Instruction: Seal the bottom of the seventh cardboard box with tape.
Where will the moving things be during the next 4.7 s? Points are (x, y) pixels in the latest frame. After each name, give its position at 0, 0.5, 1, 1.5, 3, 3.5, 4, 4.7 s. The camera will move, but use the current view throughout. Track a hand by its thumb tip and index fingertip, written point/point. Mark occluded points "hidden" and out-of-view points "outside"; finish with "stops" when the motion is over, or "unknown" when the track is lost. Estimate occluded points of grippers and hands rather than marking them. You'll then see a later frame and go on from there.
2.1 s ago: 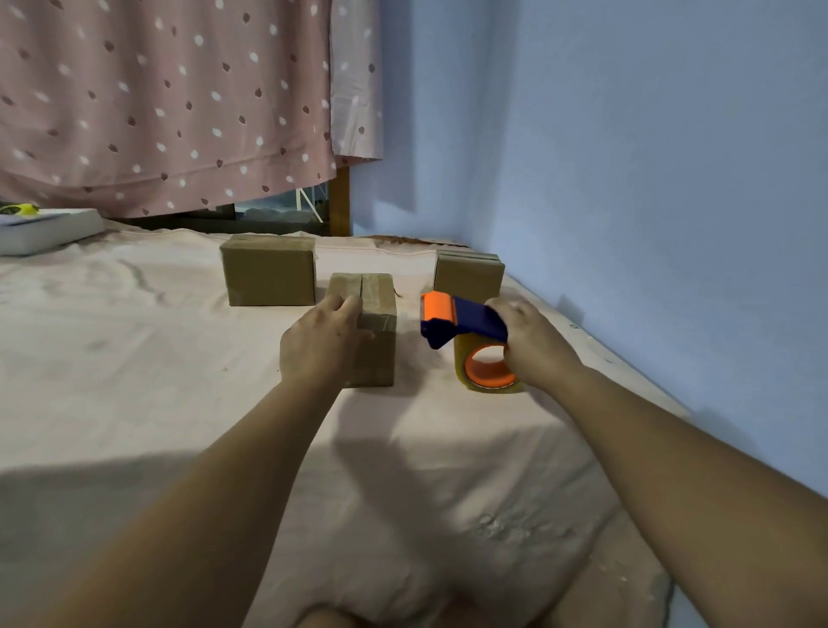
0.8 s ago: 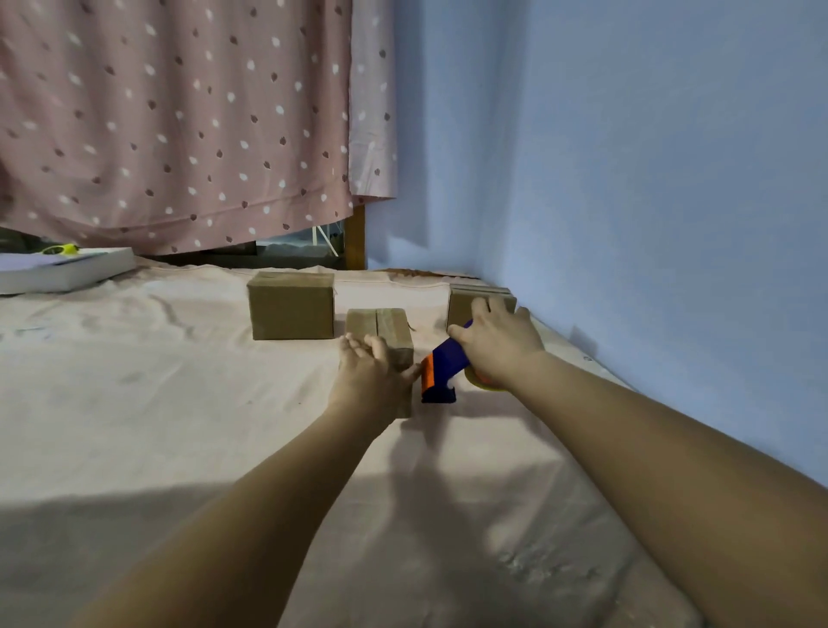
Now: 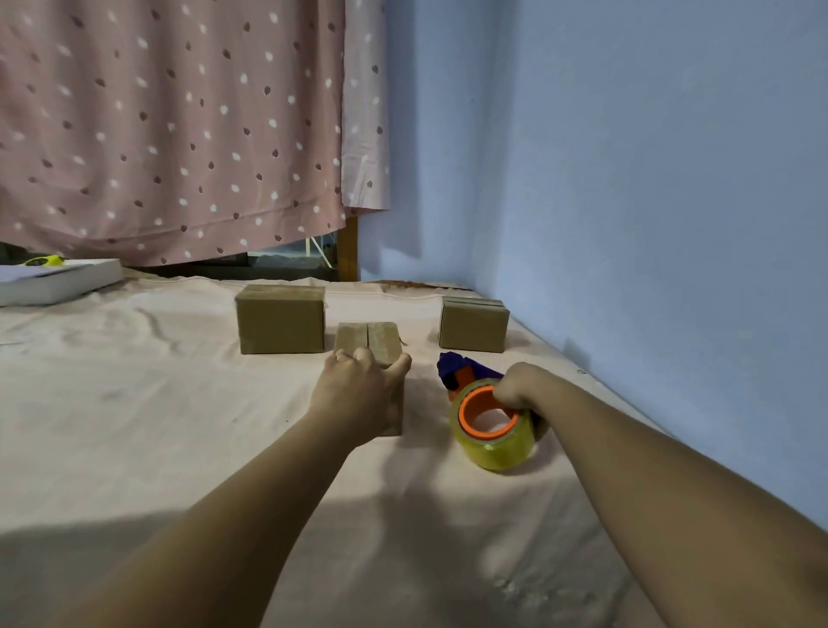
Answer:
left hand: (401, 395)/(405, 344) (386, 385)/(406, 349) (367, 390)/(403, 359) (331, 369)/(338, 353) (342, 395)/(351, 356) (313, 380)/(349, 357) (309, 387)/(346, 357) (319, 378)/(348, 353)
right hand: (508, 399)/(510, 407) (469, 380)/(467, 340) (403, 341)/(390, 352) (404, 342)/(393, 352) (402, 346)/(390, 353) (408, 362)/(388, 354) (398, 366)/(385, 355) (388, 370)/(385, 357)

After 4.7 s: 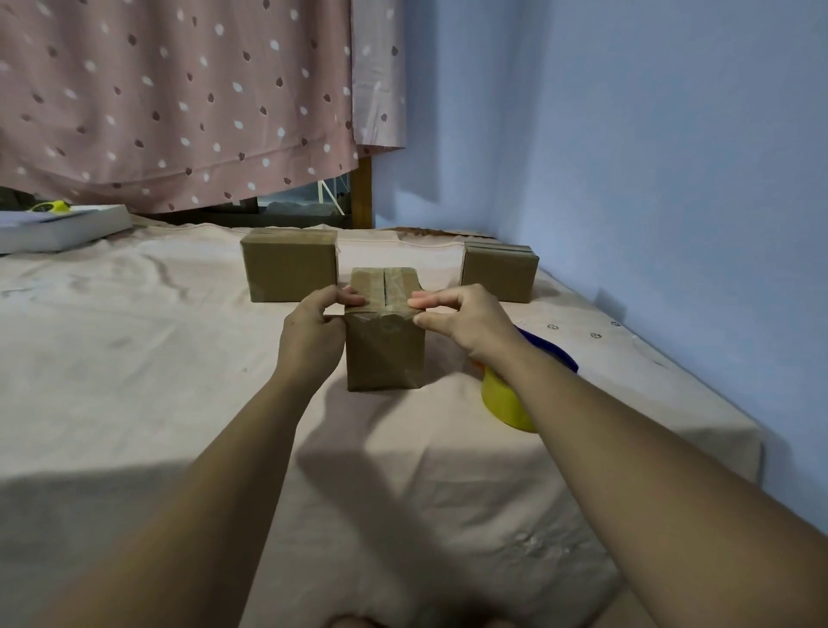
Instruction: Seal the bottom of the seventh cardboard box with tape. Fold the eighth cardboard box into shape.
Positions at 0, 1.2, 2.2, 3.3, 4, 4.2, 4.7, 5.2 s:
small brown cardboard box: (384, 329) (385, 330) (384, 331) (386, 330) (392, 272) (412, 248) (435, 205) (515, 254)
left hand: (331, 327)/(362, 300) (355, 322)/(370, 305) (382, 315)/(349, 317) (359, 317)/(361, 299) (358, 367)/(359, 293) (381, 353)/(403, 281) (343, 144)/(365, 176) (473, 227)/(482, 231)
right hand: (407, 319)/(403, 305) (414, 300)/(405, 302) (396, 310)/(406, 302) (397, 327)/(406, 309) (373, 308)/(460, 258) (420, 264)/(482, 241) (460, 223)/(502, 144) (565, 225)/(551, 239)

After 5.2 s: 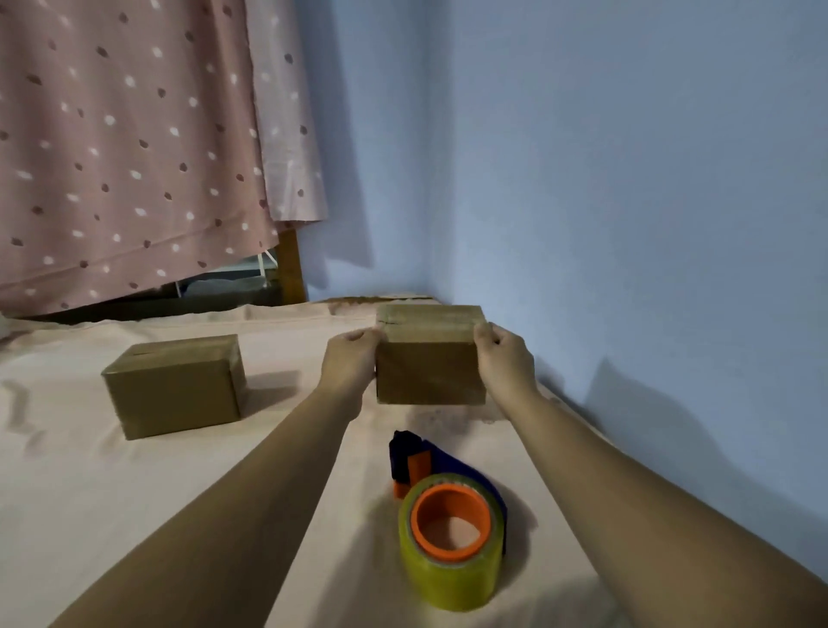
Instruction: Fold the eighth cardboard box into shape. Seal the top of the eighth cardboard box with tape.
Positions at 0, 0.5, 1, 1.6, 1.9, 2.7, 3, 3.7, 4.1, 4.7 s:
blue and orange tape dispenser: (449, 523) (449, 523) (449, 523) (449, 523) (449, 523) (449, 523) (449, 523) (449, 523) (451, 511) (486, 498)
small brown cardboard box: (430, 355) (429, 371) (420, 371) stops
small brown cardboard box: (177, 386) (177, 386) (177, 386) (186, 383) (185, 383) (255, 452) (269, 489) (256, 496) (252, 498) (250, 506)
left hand: (379, 329)/(388, 336) (380, 346)/(377, 349) (359, 346)/(347, 337) (163, 377)/(140, 350) (98, 359)/(111, 374) (169, 409)/(143, 414) (255, 444)/(269, 413) (305, 450)/(308, 420) (325, 447)/(306, 433) (410, 444)/(403, 451)
right hand: (479, 318)/(469, 330) (468, 337)/(469, 332) (458, 310)/(464, 288) (242, 372)/(241, 345) (223, 383)/(235, 342) (302, 380)/(308, 402) (319, 437)/(329, 449) (443, 485)/(438, 437) (460, 490)/(472, 468) (486, 491)/(501, 479)

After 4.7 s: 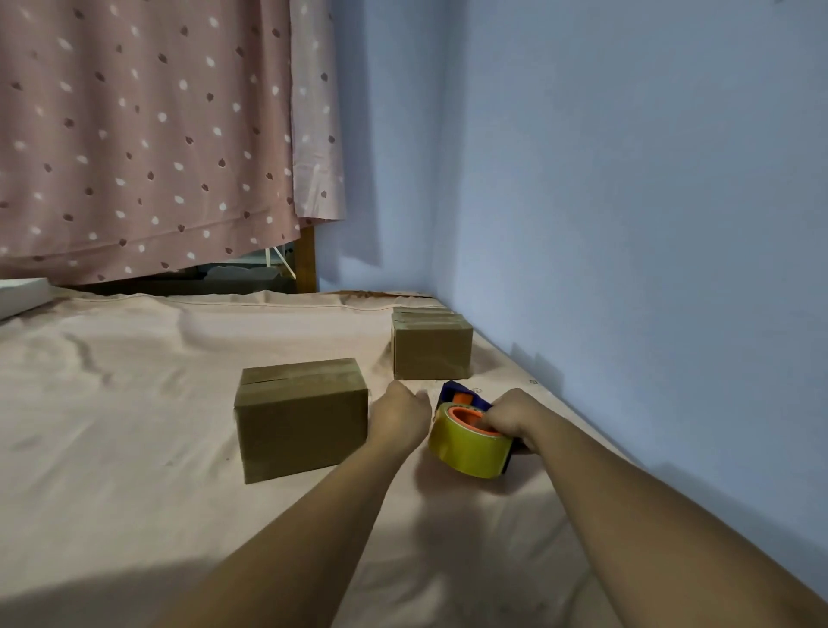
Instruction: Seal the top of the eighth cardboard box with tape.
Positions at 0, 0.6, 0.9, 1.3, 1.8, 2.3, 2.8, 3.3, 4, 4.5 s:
blue and orange tape dispenser: (472, 431) (491, 390) (467, 371) (422, 320) (376, 336) (414, 357) (363, 357) (350, 404) (378, 396) (368, 381)
left hand: (418, 388)/(412, 397) (453, 385)/(450, 383) (413, 376)/(412, 361) (372, 323)/(352, 301) (312, 313)/(298, 285) (306, 313)/(288, 288) (242, 333)/(220, 314) (258, 324)/(254, 309) (267, 346)/(272, 340) (267, 337)/(274, 334)
right hand: (472, 430)/(484, 425) (495, 376)/(501, 352) (482, 366)/(485, 329) (446, 333)/(452, 272) (394, 337)/(392, 273) (443, 356)/(437, 303) (391, 357)/(390, 349) (360, 432)/(367, 392) (390, 422)/(388, 383) (382, 413)/(374, 398)

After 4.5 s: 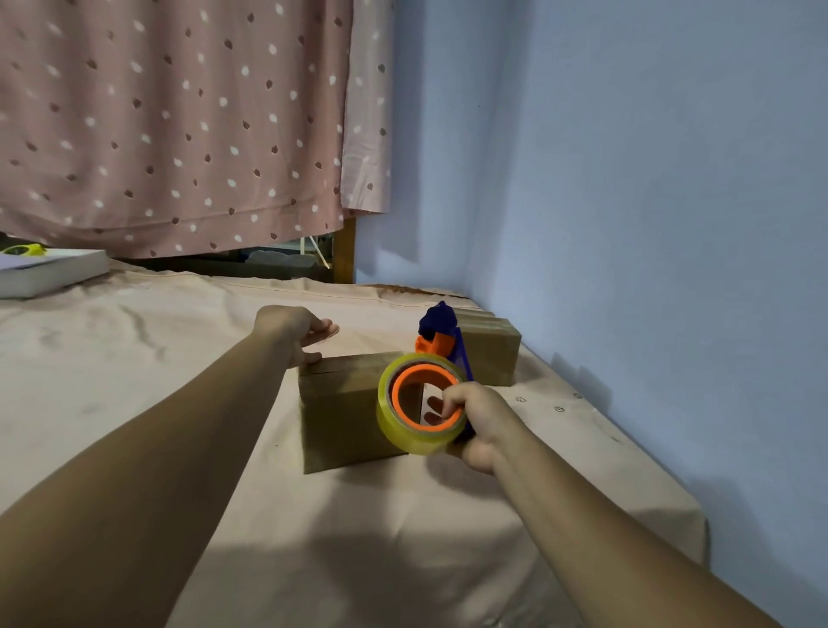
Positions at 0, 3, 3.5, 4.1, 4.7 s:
blue and orange tape dispenser: (427, 383) (421, 342) (424, 358) (424, 360) (413, 358)
small brown cardboard box: (354, 410) (348, 412) (347, 413) (354, 406) (338, 417)
left hand: (325, 329)/(331, 326) (319, 346)/(298, 325) (335, 351)/(319, 331) (334, 319)/(349, 337) (401, 364)/(380, 342)
right hand: (437, 417)/(429, 400) (438, 347)/(438, 311) (439, 369)/(445, 331) (442, 372)/(444, 332) (430, 371)/(435, 334)

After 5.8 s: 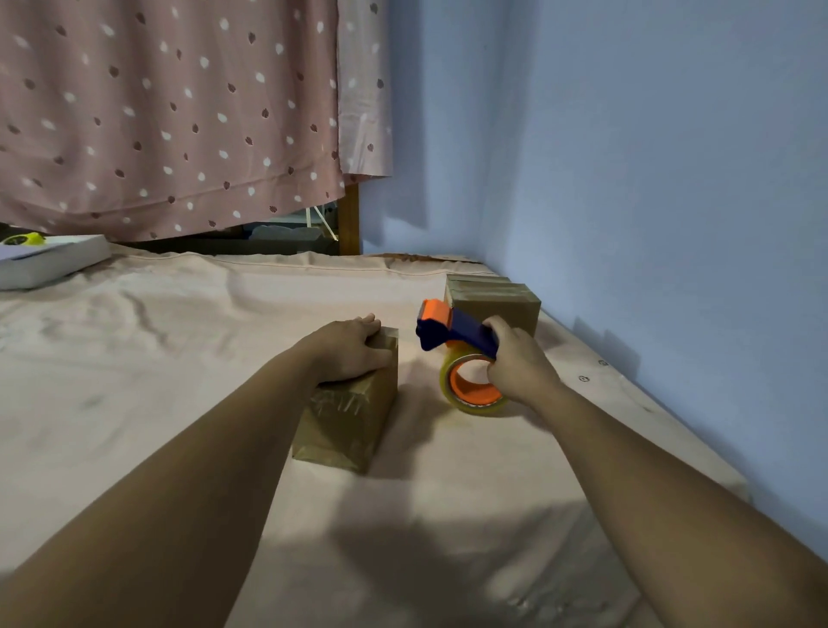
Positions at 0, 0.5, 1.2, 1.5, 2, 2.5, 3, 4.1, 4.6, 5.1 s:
blue and orange tape dispenser: (467, 357) (468, 368) (482, 350) (477, 363) (475, 374) (464, 346) (450, 350) (509, 284) (493, 281) (505, 294)
left hand: (394, 351)/(384, 314) (397, 352)/(402, 304) (393, 349)/(382, 314) (395, 351)/(387, 316) (400, 354)/(417, 326) (401, 350)/(415, 330) (400, 348)/(415, 350) (477, 346)/(510, 381) (480, 309)/(500, 349) (499, 337)/(504, 340)
right hand: (493, 365)/(478, 329) (487, 371)/(467, 332) (504, 357)/(492, 325) (502, 370)/(485, 329) (492, 374)/(469, 341) (474, 333)/(456, 308) (466, 346)/(451, 320) (525, 271)/(501, 249) (521, 269)/(475, 221) (539, 289)/(496, 232)

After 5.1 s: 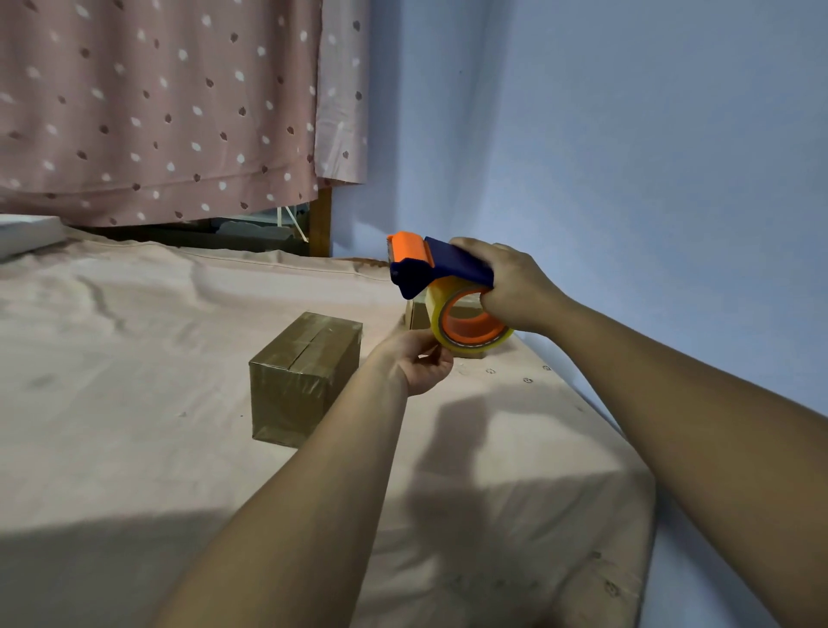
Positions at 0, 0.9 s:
left hand: (449, 334)/(452, 336) (421, 316)/(434, 329)
right hand: (485, 292)/(450, 240) (499, 300)/(476, 244)

